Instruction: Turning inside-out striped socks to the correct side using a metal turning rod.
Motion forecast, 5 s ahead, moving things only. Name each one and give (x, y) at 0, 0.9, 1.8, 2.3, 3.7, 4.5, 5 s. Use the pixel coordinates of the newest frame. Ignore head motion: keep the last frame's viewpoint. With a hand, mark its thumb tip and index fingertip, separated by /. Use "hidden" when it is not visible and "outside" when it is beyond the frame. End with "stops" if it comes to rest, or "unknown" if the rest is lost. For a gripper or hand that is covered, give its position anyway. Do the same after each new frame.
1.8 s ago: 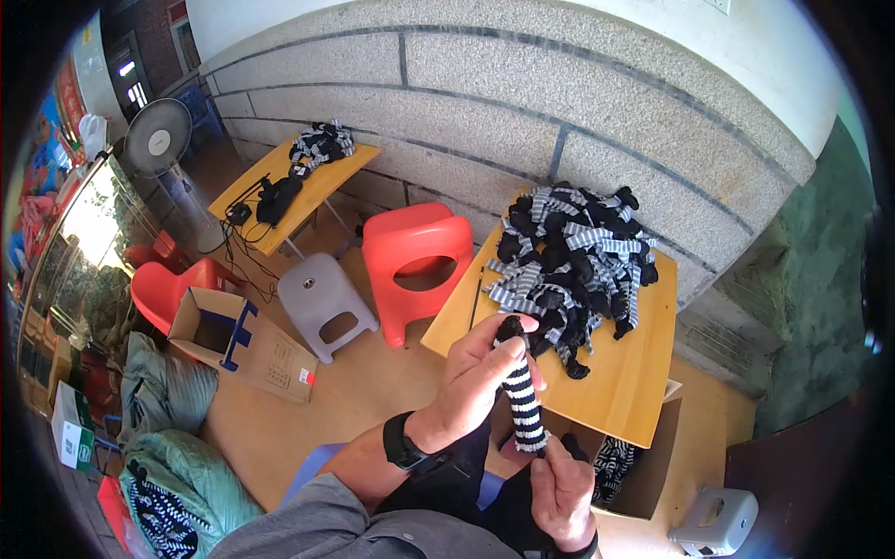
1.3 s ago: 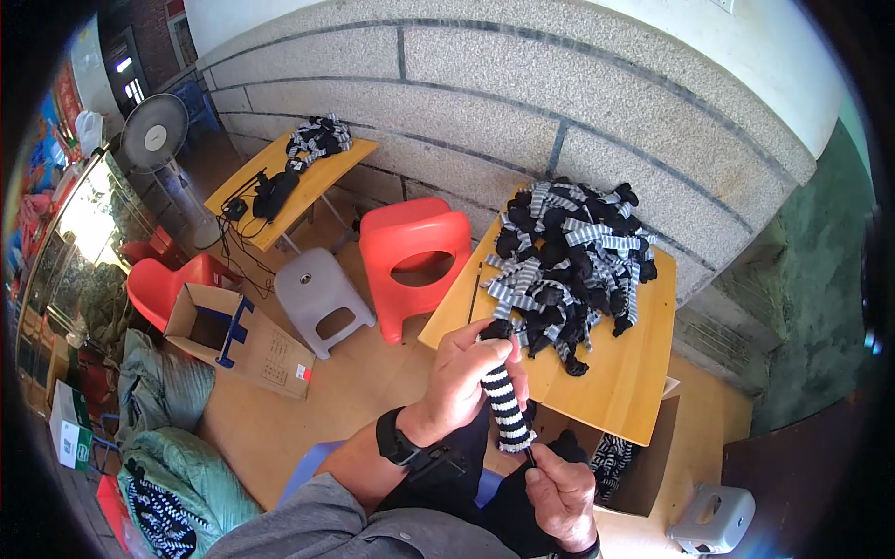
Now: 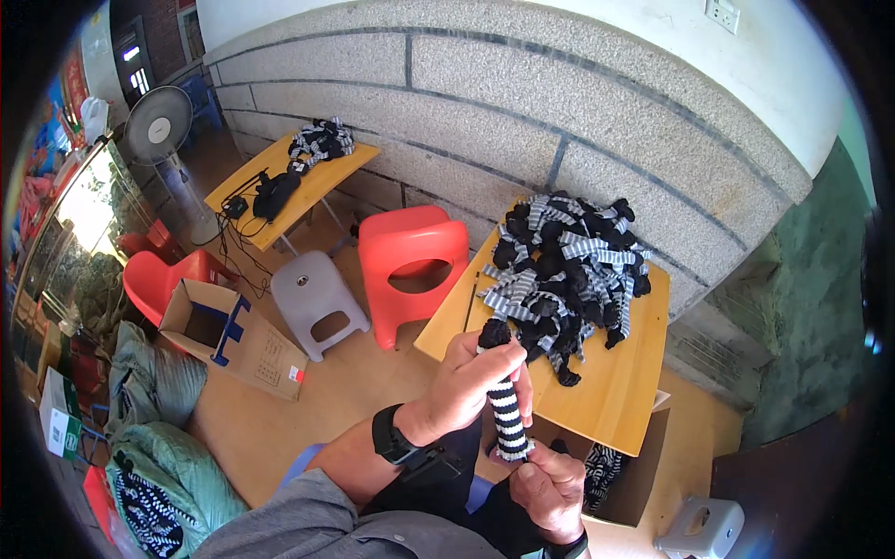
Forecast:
black and white striped sock: (503, 397) (504, 393) (529, 383) (518, 362) (471, 366) stops
thin dark rod with metal tip: hidden (529, 457) (526, 449) (525, 444) (500, 448) stops
left hand: (515, 346)/(510, 375) (496, 329)/(514, 335) (522, 328)/(559, 337) (507, 334)/(516, 308) (432, 281)/(483, 305) (424, 288)/(485, 299) (436, 290)/(477, 302)
right hand: (524, 469)/(516, 441) (526, 462)/(520, 444) (546, 454)/(520, 436) (528, 458)/(512, 441) (506, 467)/(492, 458) (498, 467)/(487, 452) (499, 465)/(484, 450)

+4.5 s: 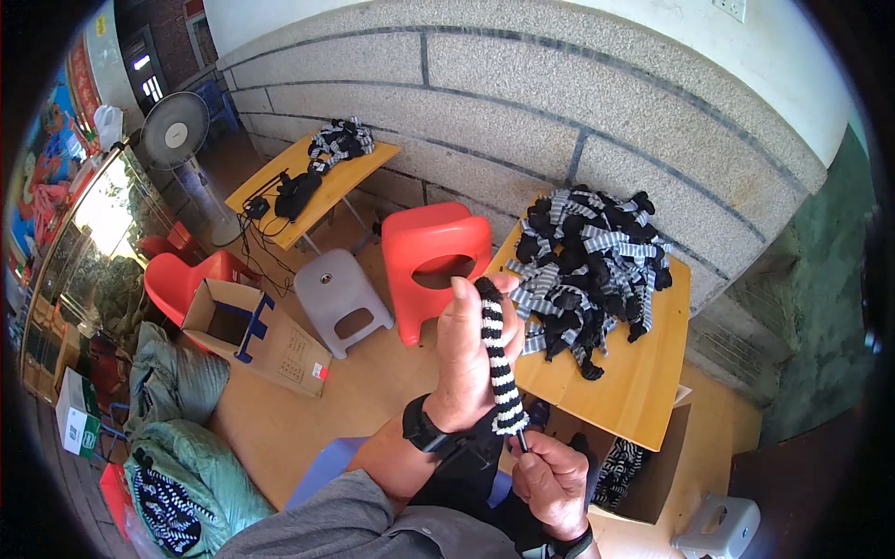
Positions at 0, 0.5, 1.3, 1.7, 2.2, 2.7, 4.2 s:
black and white striped sock: (498, 358) (499, 354) (489, 355) (490, 355) (506, 365) (524, 371) (547, 356)
left hand: (452, 278)/(511, 290) (463, 280)/(504, 292) (455, 283)/(491, 311) (459, 284)/(492, 317) (480, 320)/(521, 333) (556, 355)/(553, 357) (551, 373)/(538, 395)
right hand: (523, 458)/(512, 443) (524, 455)/(509, 441) (516, 456)/(501, 442) (516, 454)/(499, 440) (524, 451)/(507, 439) (544, 442)/(524, 438) (546, 428)/(530, 433)

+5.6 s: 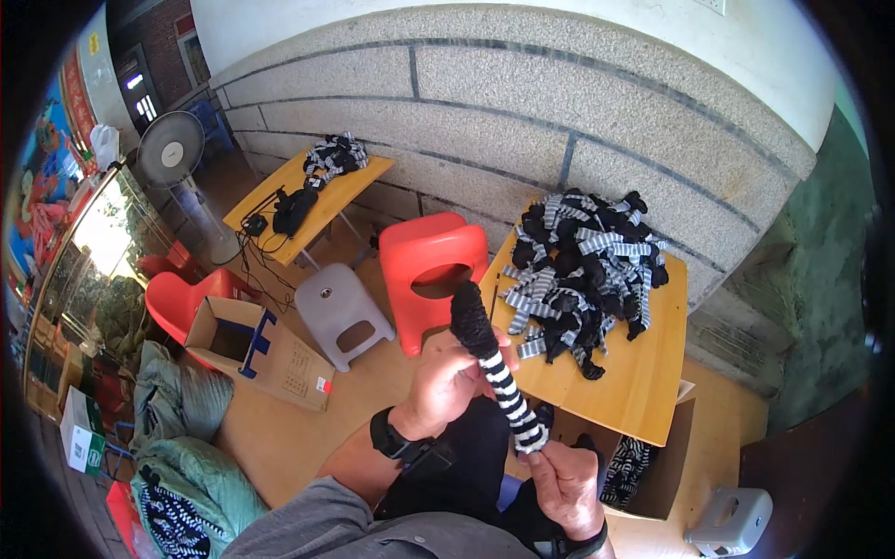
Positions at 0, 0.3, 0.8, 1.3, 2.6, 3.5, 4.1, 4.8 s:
black and white striped sock: (495, 366) (489, 375) (498, 381) (508, 377) (530, 395) (548, 392) (551, 390) (539, 391)
left hand: (472, 350)/(501, 343) (438, 327)/(488, 327) (455, 330)/(495, 332) (480, 331)/(495, 329) (528, 365)/(537, 367) (565, 396)/(560, 416) (529, 363)/(561, 350) (529, 357)/(551, 350)
right hand: (535, 451)/(530, 458) (536, 453)/(536, 455) (531, 463)/(522, 474) (543, 457)/(524, 469) (540, 467)/(526, 476) (543, 457)/(536, 467) (560, 450)/(539, 466) (553, 447)/(534, 463)

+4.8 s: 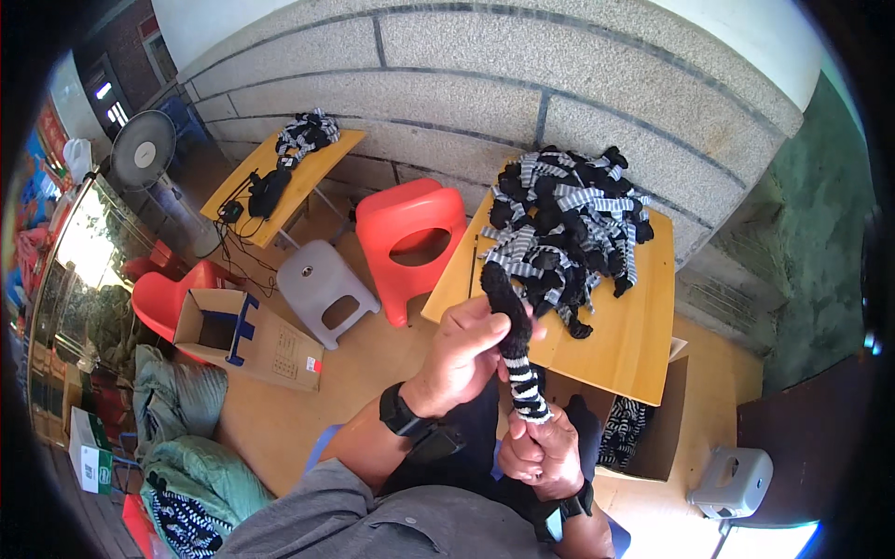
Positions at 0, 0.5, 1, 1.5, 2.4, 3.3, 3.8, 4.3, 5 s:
black and white striped sock: (516, 352) (503, 350) (500, 339) (493, 361) (519, 391) (546, 370) (533, 382) (559, 368) (553, 343)
left hand: (501, 315)/(526, 308) (466, 293)/(481, 282) (479, 291)/(491, 273) (480, 347)/(497, 294) (496, 395)/(505, 367) (530, 362)/(538, 361) (517, 344)/(521, 336) (547, 362)/(540, 376) (540, 336)/(548, 349)
right hand: (537, 412)/(518, 430) (540, 432)/(513, 449) (520, 433)/(521, 439) (531, 443)/(535, 452) (554, 462)/(556, 469) (551, 450)/(535, 457) (573, 451)/(569, 451) (570, 439)/(564, 446) (556, 430)/(533, 443)

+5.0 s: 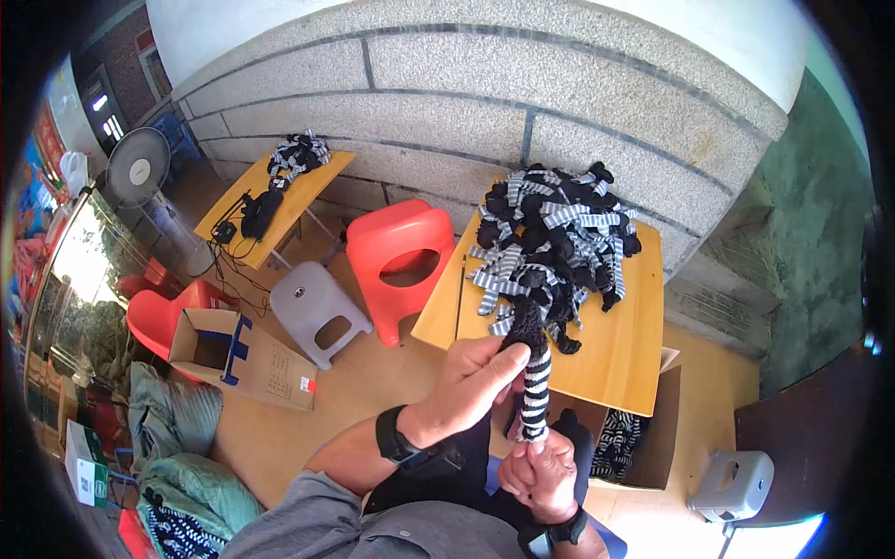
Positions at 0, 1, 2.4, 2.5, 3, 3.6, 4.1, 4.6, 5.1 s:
black and white striped sock: (536, 361) (524, 379) (518, 373) (519, 366) (528, 364) (491, 390) (515, 405) stops
left hand: (522, 354)/(531, 366) (516, 347)/(526, 340) (503, 349)/(527, 359) (495, 333)/(528, 355) (499, 331)/(516, 280) (491, 363)/(487, 358) (503, 381)/(494, 399) (508, 373)/(517, 371) (504, 371)/(506, 396)
right hand: (542, 444)/(519, 457) (551, 450)/(550, 452) (533, 443)/(509, 463) (533, 439)/(509, 459) (556, 445)/(533, 463) (527, 468)/(521, 479) (537, 461)/(525, 479) stops

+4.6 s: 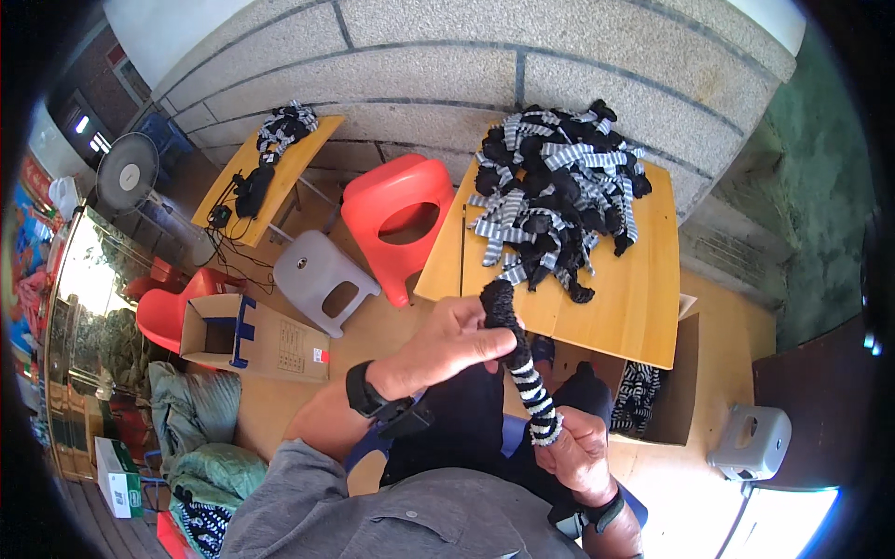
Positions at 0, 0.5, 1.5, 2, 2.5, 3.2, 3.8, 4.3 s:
black and white striped sock: (520, 366) (523, 365) (517, 375) (501, 378) (526, 382) (512, 382) (553, 443) (674, 402)
thin dark rod with metal tip: hidden hidden hidden hidden hidden (633, 371) (590, 447) (730, 372)
left hand: (511, 333)/(522, 329) (507, 330)/(512, 358) (493, 323)/(505, 333) (491, 352)/(503, 350) (520, 352)/(524, 365) (512, 358)/(508, 377) (514, 397)/(512, 405) (492, 374)/(492, 378)
right hand: (548, 425)/(536, 440) (547, 428)/(540, 446) (546, 440)/(538, 442) (536, 428)/(533, 442) (558, 446)/(547, 430) (595, 437)/(609, 396) (582, 475)/(589, 475) (714, 395)/(718, 400)

